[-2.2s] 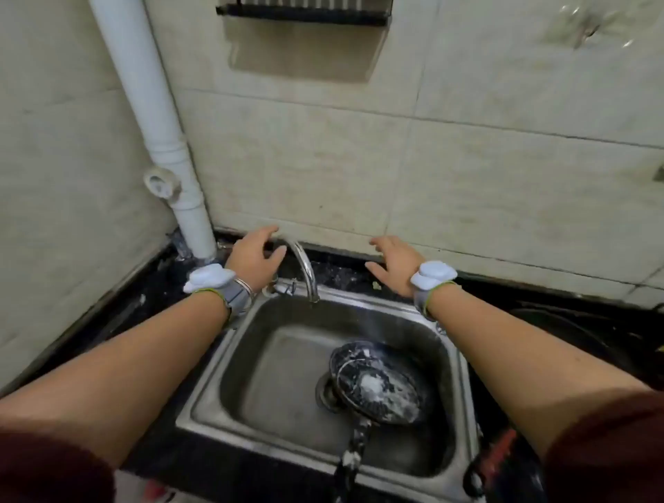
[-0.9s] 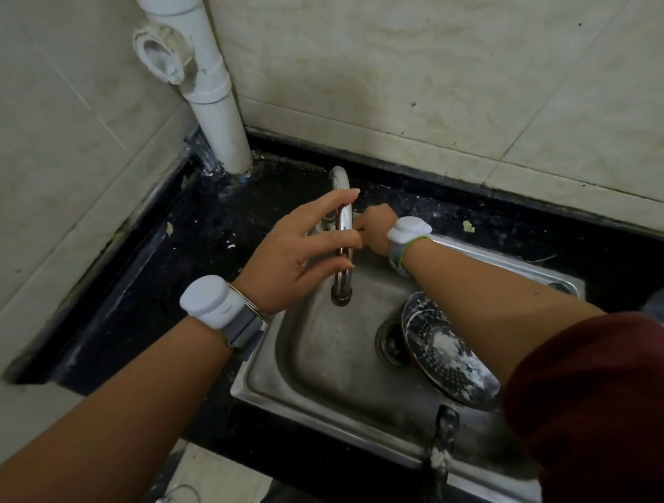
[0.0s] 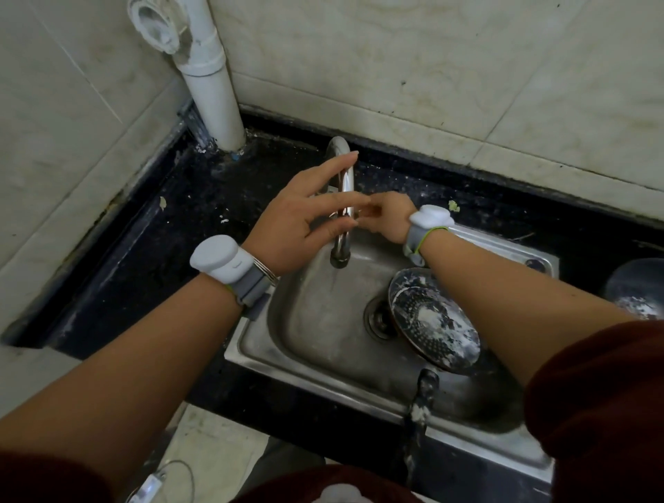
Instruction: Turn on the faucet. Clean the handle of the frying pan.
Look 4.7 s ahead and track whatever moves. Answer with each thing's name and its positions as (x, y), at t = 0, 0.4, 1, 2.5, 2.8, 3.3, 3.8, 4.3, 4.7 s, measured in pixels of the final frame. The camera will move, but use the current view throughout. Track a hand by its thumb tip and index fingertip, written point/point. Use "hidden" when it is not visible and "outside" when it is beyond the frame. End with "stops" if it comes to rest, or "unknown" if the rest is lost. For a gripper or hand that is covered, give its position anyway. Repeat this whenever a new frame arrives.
red frying pan with black handle: (434, 319) (434, 319) (440, 319) (447, 312) (433, 309) (398, 286) (398, 286) (404, 282) (425, 284)
small chrome faucet handle: (355, 213) (344, 210) (331, 207) stops
left hand: (351, 218)/(365, 193) (343, 292)/(327, 262) (395, 416)/(397, 431) (344, 263)/(337, 268) (344, 263)/(322, 269) (297, 239)/(286, 249) (295, 246)/(285, 255) (308, 251)/(296, 262) (330, 256)/(327, 261)
right hand: (356, 222)/(358, 214) (438, 299)/(446, 317) (419, 353)/(409, 341) (404, 291)/(388, 294) (391, 285)/(379, 295) (355, 258)/(343, 276) (327, 262)/(330, 276) (333, 261)/(339, 276) (376, 267)/(366, 274)

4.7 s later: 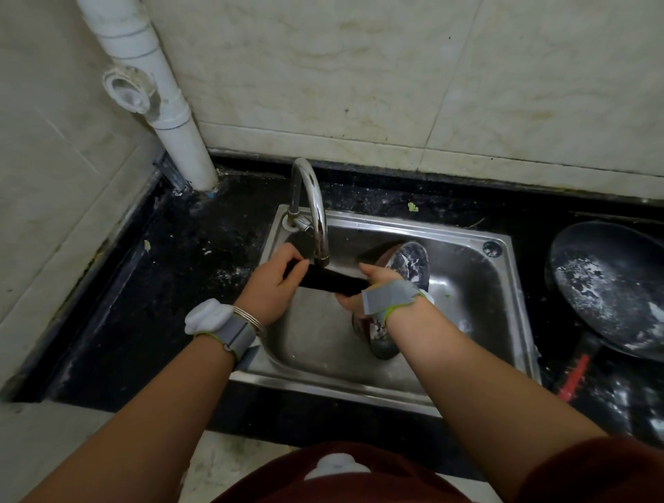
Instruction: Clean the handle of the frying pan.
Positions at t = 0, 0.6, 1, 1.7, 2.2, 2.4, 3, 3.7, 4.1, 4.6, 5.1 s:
red frying pan with black handle: (399, 278) (425, 263) (444, 267) (441, 286) (431, 270) (432, 274) (443, 277) (404, 288) (392, 291) (407, 289) (381, 294)
left hand: (306, 260)/(304, 264) (307, 284)/(301, 284) (322, 272)/(318, 266) (344, 276)/(355, 270) (324, 285)/(321, 279) (318, 290)/(302, 287) (316, 288)/(333, 302) (315, 252)/(315, 273) (304, 263)/(303, 287) (327, 285)/(327, 307) (330, 297)/(331, 314)
right hand: (350, 267)/(344, 276) (359, 282)/(358, 279) (371, 280)/(376, 274) (382, 278)/(391, 278) (365, 265)/(368, 275) (359, 269)/(367, 281) (363, 275)/(372, 287) (337, 273)/(344, 273) (347, 278)/(337, 280) (360, 295)/(356, 291) (384, 313)/(394, 310)

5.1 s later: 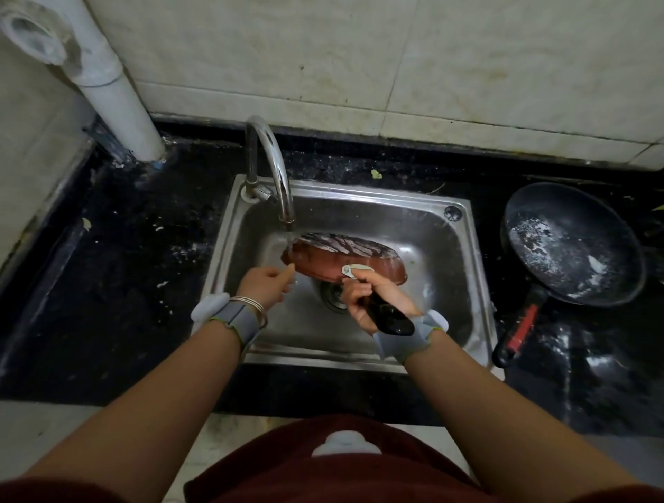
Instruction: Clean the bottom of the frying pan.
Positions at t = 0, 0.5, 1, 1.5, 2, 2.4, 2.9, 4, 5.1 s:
red frying pan with black handle: (344, 258) (319, 245) (323, 245) (332, 239) (339, 252) (335, 252) (333, 259) (298, 257) (303, 271)
left hand: (294, 267)/(296, 284) (299, 257)/(274, 277) (300, 251)/(272, 224) (307, 258)/(270, 231) (306, 251)/(274, 233) (310, 250)/(286, 229) (320, 264)/(304, 234) (318, 250)/(307, 223) (312, 238)/(309, 213)
right hand: (347, 276)/(358, 275) (319, 270)/(328, 270) unknown

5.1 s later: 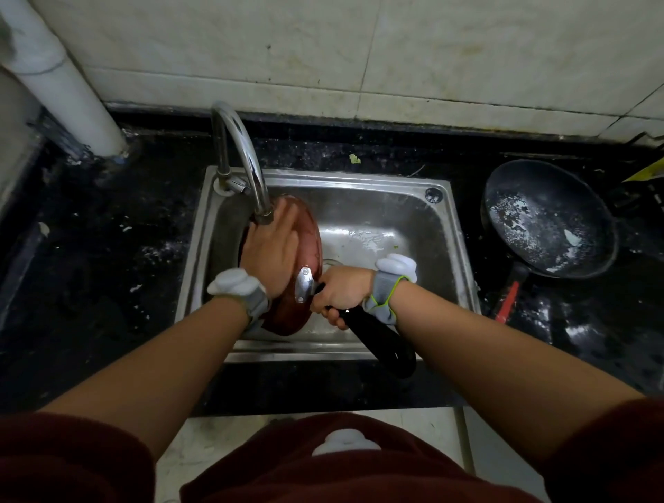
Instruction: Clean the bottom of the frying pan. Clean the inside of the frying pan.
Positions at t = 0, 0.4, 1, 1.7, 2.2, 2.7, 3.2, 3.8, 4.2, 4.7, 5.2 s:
red frying pan with black handle: (284, 264) (281, 273) (284, 258) (307, 263) (315, 268) (305, 284) (313, 262) (312, 250) (320, 263) (315, 250) (307, 251)
left hand: (292, 229)/(287, 204) (304, 249)/(287, 215) (267, 212)/(249, 198) (262, 220)/(254, 217) (260, 225)/(256, 238) (267, 216)/(260, 220) (265, 204)/(261, 194) (234, 219)/(233, 222) (268, 234)/(252, 231) (288, 248)/(252, 233) (242, 210)/(274, 236)
right hand: (317, 308)/(323, 308) (322, 311)/(324, 312) (326, 308)/(330, 308) (354, 319)/(371, 317) (379, 316)/(385, 321) (343, 317)/(361, 316) (352, 306)/(377, 315) (346, 308)/(372, 319) (352, 298)/(382, 324) (341, 286)/(369, 313) (357, 273)/(383, 270)

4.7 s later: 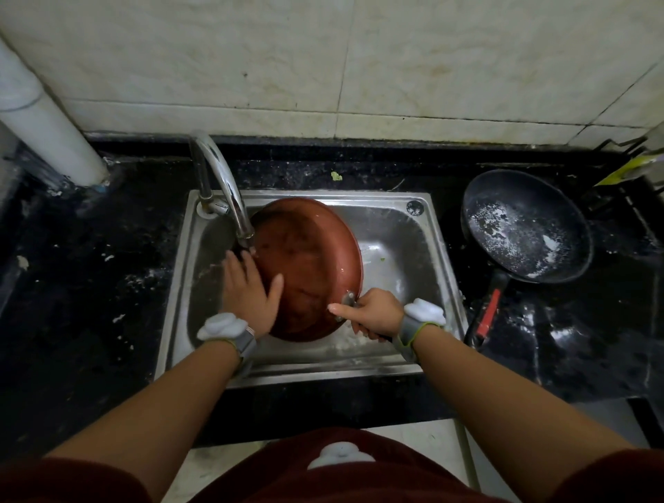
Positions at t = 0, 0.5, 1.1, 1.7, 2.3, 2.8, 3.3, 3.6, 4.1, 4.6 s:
red frying pan with black handle: (299, 270) (290, 271) (304, 294) (315, 276) (323, 250) (328, 238) (330, 232) (337, 232) (342, 225) (327, 230)
left hand: (272, 268)/(235, 255) (223, 234)/(258, 257) (267, 309)/(274, 298) (253, 288)/(268, 291) (250, 259)/(260, 262) (275, 264)/(267, 268) (263, 254)/(270, 285) (267, 257)/(272, 280) (293, 269)/(274, 272) (242, 244)/(266, 277)
right hand: (326, 304)/(355, 330) (341, 290)/(367, 287) (366, 337)/(374, 341) (385, 283)/(396, 294) (402, 268)/(409, 271) (415, 258)/(420, 268) (405, 261)/(412, 267) (411, 262)/(421, 269) (406, 261)/(416, 276) (389, 274)/(399, 283)

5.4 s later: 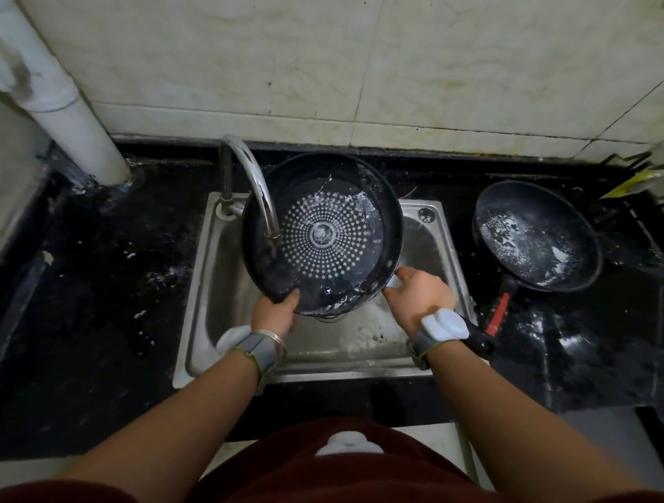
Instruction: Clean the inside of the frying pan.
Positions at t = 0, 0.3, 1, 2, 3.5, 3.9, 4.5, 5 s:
red frying pan with black handle: (323, 234) (322, 224) (315, 250) (306, 314) (277, 266) (272, 265) (268, 290) (267, 291)
left hand: (301, 289)/(294, 294) (260, 251)/(271, 280) (264, 269)/(261, 276) (259, 285)/(256, 295) (212, 277)/(205, 229) (198, 263)/(199, 223) (283, 267)/(266, 233) (295, 297)/(286, 261)
right hand: (389, 275)/(391, 277) (387, 270)/(393, 278) (382, 287)/(393, 301) (380, 330)/(393, 333) (348, 295)/(352, 296) (345, 301)/(355, 308) (341, 306)/(358, 314) (343, 303)/(358, 312)

